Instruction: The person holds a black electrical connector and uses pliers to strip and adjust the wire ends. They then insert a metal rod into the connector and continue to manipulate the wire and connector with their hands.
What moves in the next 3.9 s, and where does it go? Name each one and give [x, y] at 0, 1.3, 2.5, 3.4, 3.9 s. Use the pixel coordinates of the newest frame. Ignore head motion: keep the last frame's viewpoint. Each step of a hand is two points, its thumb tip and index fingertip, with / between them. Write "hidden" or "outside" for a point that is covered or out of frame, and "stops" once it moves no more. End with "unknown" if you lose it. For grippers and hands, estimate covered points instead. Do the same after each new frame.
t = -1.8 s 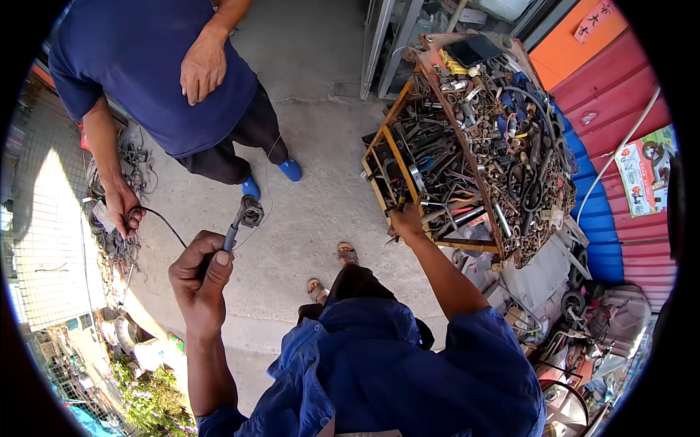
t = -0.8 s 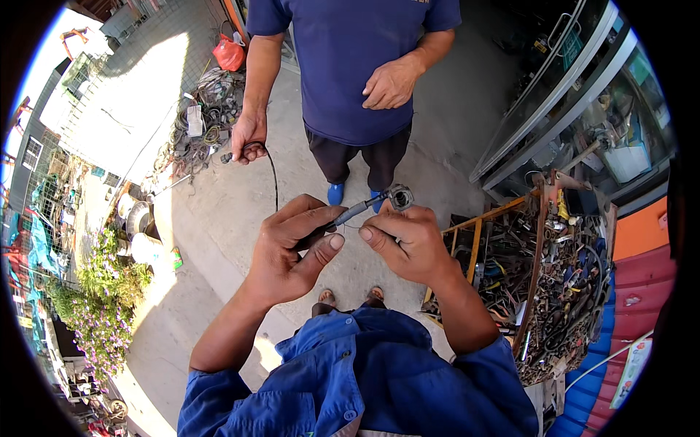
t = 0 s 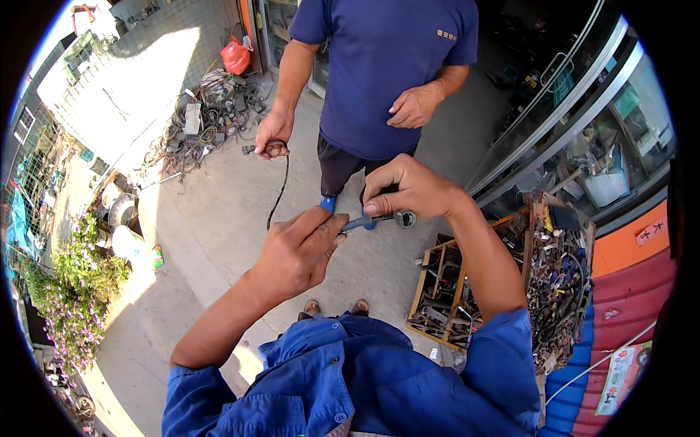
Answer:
black cable with connector and grey sleeve: [355, 224] [339, 223] [344, 219] [326, 210] [332, 214]
thin steel wire strand: [357, 214] [320, 215] [334, 228] [322, 220] [325, 227]
left hand: [337, 238]/[345, 218] [323, 236]/[321, 232] [328, 226]/[325, 226] [312, 223]/[313, 218] [317, 224]/[318, 223]
right hand: [367, 215]/[368, 210] [322, 202]/[329, 193] [338, 224]/[342, 233] [328, 230]/[335, 227] [329, 234]/[327, 232]

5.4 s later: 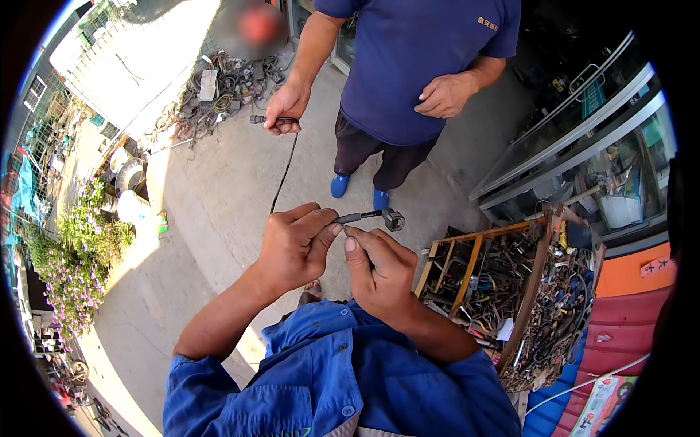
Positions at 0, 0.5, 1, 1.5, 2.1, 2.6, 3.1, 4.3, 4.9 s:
black cable with connector and grey sleeve: [349, 219] [358, 255] [331, 240] [343, 218] [347, 250] [343, 247] [342, 222] [349, 245] [354, 219]
thin steel wire strand: [343, 227] [347, 247] [342, 236] [338, 226] [338, 244] [340, 239] [342, 234] hidden [348, 231]
left hand: [334, 227]/[334, 223] [344, 261]/[346, 254] [324, 251]/[323, 246] [327, 230]/[328, 225] [335, 257]/[332, 255] [331, 258]/[326, 257] [330, 232]/[329, 231] [335, 254]/[337, 248] [340, 230]/[341, 223]
right hand: [351, 242]/[349, 231] [347, 251]/[344, 255] [347, 228]/[358, 222] [342, 236]/[345, 232] [342, 244]/[343, 244] [345, 235]/[357, 229] [348, 243]/[354, 245] [347, 233]/[360, 223] [351, 243]/[355, 237]

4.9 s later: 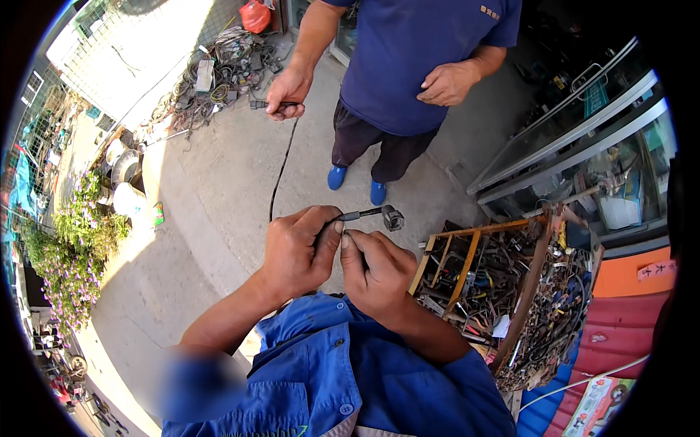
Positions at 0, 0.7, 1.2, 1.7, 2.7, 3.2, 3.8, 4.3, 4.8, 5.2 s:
black cable with connector and grey sleeve: [350, 216] [353, 258] [345, 267] [331, 244] [329, 243] [324, 233] [340, 219] [353, 238] [360, 262] [391, 277]
thin steel wire strand: [343, 229] [344, 251] [336, 255] hidden hidden hidden hidden hidden hidden hidden
left hand: [335, 228]/[336, 221] [341, 262]/[337, 257] [327, 274]/[330, 268] [321, 257]/[326, 248] [324, 254]/[323, 239] [320, 245]/[320, 235] [332, 229]/[331, 217] [347, 248]/[349, 238] [353, 255]/[354, 265] [388, 276]/[390, 279]
right hand: [347, 242]/[351, 236] [353, 255]/[348, 250] [350, 259]/[347, 255] [344, 238]/[348, 235] [336, 231]/[340, 228] [343, 249]/[338, 236] [351, 240]/[350, 229] [367, 232]/[356, 232] [373, 262]/[360, 257] [370, 327]/[366, 325]

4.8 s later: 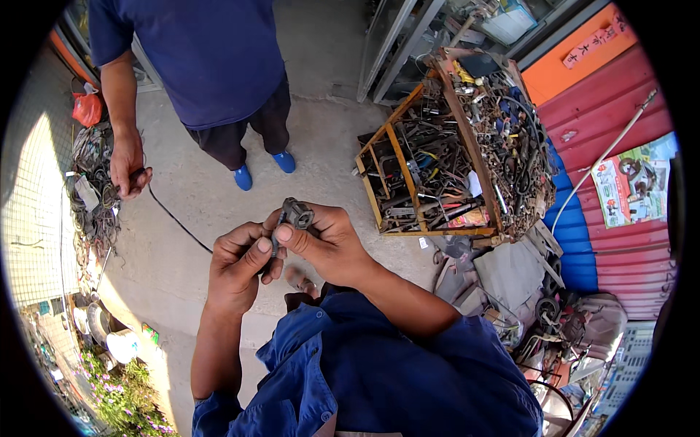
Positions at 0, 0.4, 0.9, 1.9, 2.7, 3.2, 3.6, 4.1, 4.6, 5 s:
black cable with connector and grey sleeve: [277, 238] [320, 228] [411, 195] [442, 176] [476, 219] [439, 241] hidden hidden hidden hidden
left hand: [266, 238]/[278, 244] [313, 230]/[322, 229] [407, 204]/[407, 202] [444, 186]/[436, 172] [480, 228]/[468, 215] [445, 246]/[432, 241] [360, 273]/[352, 264] [319, 266]/[306, 246] [328, 274]/[316, 267] [335, 266]/[326, 260]
right hand: [282, 232]/[273, 234] [355, 277]/[351, 278] [416, 271]/[413, 270] [501, 231]/[497, 231] [505, 167]/[502, 164] [495, 189]/[491, 189] [479, 234]/[475, 235] [445, 219]/[443, 219] [415, 196]/[412, 195] [424, 199]/[422, 200]

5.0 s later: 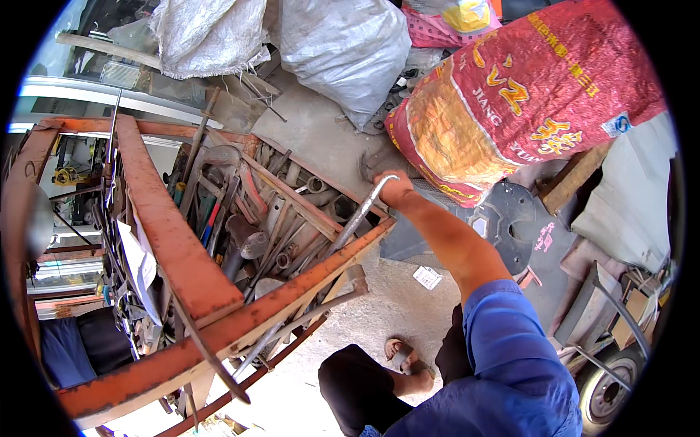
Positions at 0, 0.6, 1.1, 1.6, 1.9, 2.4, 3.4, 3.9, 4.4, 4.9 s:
frayed piece of steel wire rope: [367, 172] [520, 337] hidden hidden hidden hidden hidden hidden hidden hidden
right hand: [376, 185]/[379, 186] [487, 313]/[490, 307] unknown

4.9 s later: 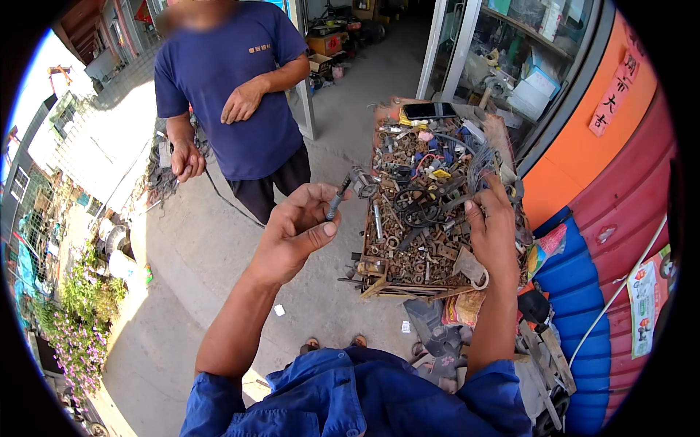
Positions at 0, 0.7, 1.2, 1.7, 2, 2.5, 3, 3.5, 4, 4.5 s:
black cable with connector and grey sleeve: [334, 205] [348, 207] [350, 216] [341, 219] [343, 223] [353, 229] [366, 233] [375, 234] stops
frayed piece of steel wire rope: [474, 188] [461, 206] stops
thin steel wire strand: hidden [460, 251] [345, 254] [341, 246] [342, 243] [353, 237] [368, 241] [376, 242] stops
left hand: [337, 230]/[341, 195] [340, 218]/[349, 211] [341, 231]/[361, 218] [336, 235]/[349, 227] [337, 236]/[345, 227] [344, 242]/[352, 225] [362, 248]/[370, 234] [368, 247]/[377, 237] stops
right hand: [474, 204]/[479, 205] [470, 247]/[464, 238] [351, 259]/[350, 255] [336, 251]/[339, 247] [346, 246]/[350, 240] [353, 238]/[361, 240] [368, 237]/[376, 244] [376, 234]/[377, 250] [384, 237]/[379, 257] [384, 241]/[378, 257]

